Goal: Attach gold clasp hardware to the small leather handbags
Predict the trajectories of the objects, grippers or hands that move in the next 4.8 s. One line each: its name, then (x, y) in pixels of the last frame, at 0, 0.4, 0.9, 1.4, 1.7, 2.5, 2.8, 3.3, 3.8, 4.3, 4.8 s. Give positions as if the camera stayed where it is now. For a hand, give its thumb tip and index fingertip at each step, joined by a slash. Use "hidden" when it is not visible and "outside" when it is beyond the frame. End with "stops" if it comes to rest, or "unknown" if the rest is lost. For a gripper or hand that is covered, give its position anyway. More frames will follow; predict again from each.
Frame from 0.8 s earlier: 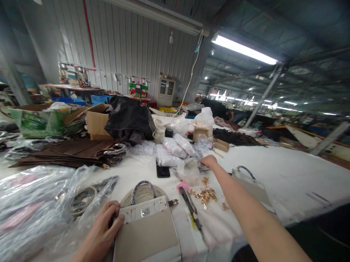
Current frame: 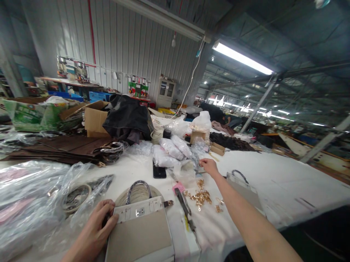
beige handbag panel with handle and brown backing: (140, 231) (139, 231) (139, 232) (141, 238) (139, 242) (138, 249) (138, 249) (136, 248) (136, 249) (136, 247) (134, 250)
small metal clasp plate: hidden hidden hidden (175, 177) (144, 216) (122, 215) (116, 218) stops
left hand: (118, 212)/(112, 221) (118, 212)/(113, 219) (118, 212)/(113, 220) (117, 214)/(112, 221) (116, 217)/(109, 224) (113, 220)/(114, 210) (114, 221)/(116, 212) stops
right hand: (198, 161)/(199, 163) (200, 162)/(200, 162) (200, 160)/(200, 161) (173, 176)/(174, 177) (143, 215)/(144, 215) (132, 211)/(122, 219) (119, 226)/(118, 223) (120, 221)/(117, 224) (121, 219)/(117, 224) (116, 217)/(116, 217) (117, 218)/(111, 221)

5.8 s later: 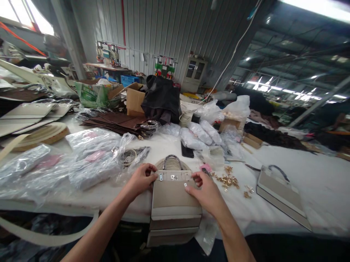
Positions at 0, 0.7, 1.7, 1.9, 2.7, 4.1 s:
small metal clasp plate: (186, 185) (199, 180) hidden hidden (187, 177) (188, 178)
left hand: (158, 176)/(156, 173) (184, 192)/(187, 177) (186, 190)/(188, 176) (187, 191)/(187, 175) (186, 190)/(187, 173) (187, 191)/(186, 173)
right hand: (189, 188)/(192, 179) (200, 186)/(197, 177) (191, 179)/(188, 179) (191, 179)/(188, 180) (189, 175)/(186, 174) (207, 170)/(209, 171)

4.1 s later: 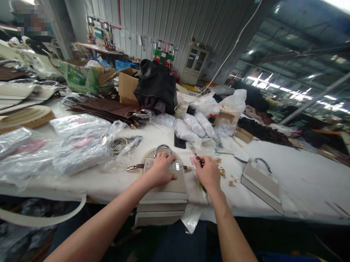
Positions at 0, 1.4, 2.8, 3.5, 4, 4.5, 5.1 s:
dark-handled pliers: (200, 162) (184, 162) (185, 157) (183, 154) (182, 153) (183, 151) (187, 159)
left hand: (175, 179)/(176, 162) (175, 165)/(177, 164) (173, 166)/(176, 163) stops
right hand: (196, 160)/(199, 161) (185, 144)/(186, 160) (182, 129)/(187, 145) (179, 130)/(185, 146) (176, 130)/(183, 145) (177, 127)/(183, 140) (188, 136)/(190, 154)

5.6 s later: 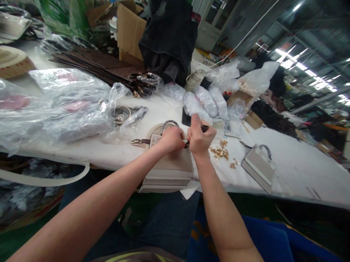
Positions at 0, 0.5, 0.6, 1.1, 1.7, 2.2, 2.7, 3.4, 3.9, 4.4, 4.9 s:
beige handbag panel with handle and brown backing: (170, 161) (171, 163) (171, 163) (165, 165) (160, 160) (159, 161) (158, 161) (159, 159) (157, 162) stops
dark-handled pliers: (195, 137) (202, 137) (205, 137) (177, 135) (162, 131) (163, 131) (161, 131) (160, 130) (158, 134) (163, 126) (156, 133)
left hand: (180, 145)/(183, 141) (174, 127)/(178, 122) (160, 123)/(162, 120) (153, 142)/(156, 137) stops
right hand: (196, 115)/(196, 134) (206, 112)/(200, 133) (215, 109)/(206, 132) (185, 105)/(179, 130) (163, 105)/(163, 128) (166, 105)/(166, 128) (166, 101)/(169, 127) (153, 96)/(163, 115) (161, 104)/(164, 129) (161, 91)/(167, 110) (160, 105)/(164, 129)

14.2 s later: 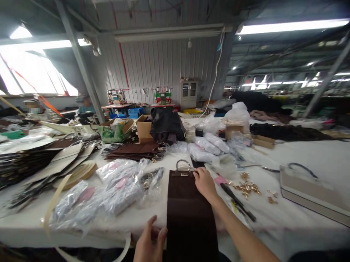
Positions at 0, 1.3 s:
left hand: (164, 224)/(160, 218) (175, 186)/(173, 178)

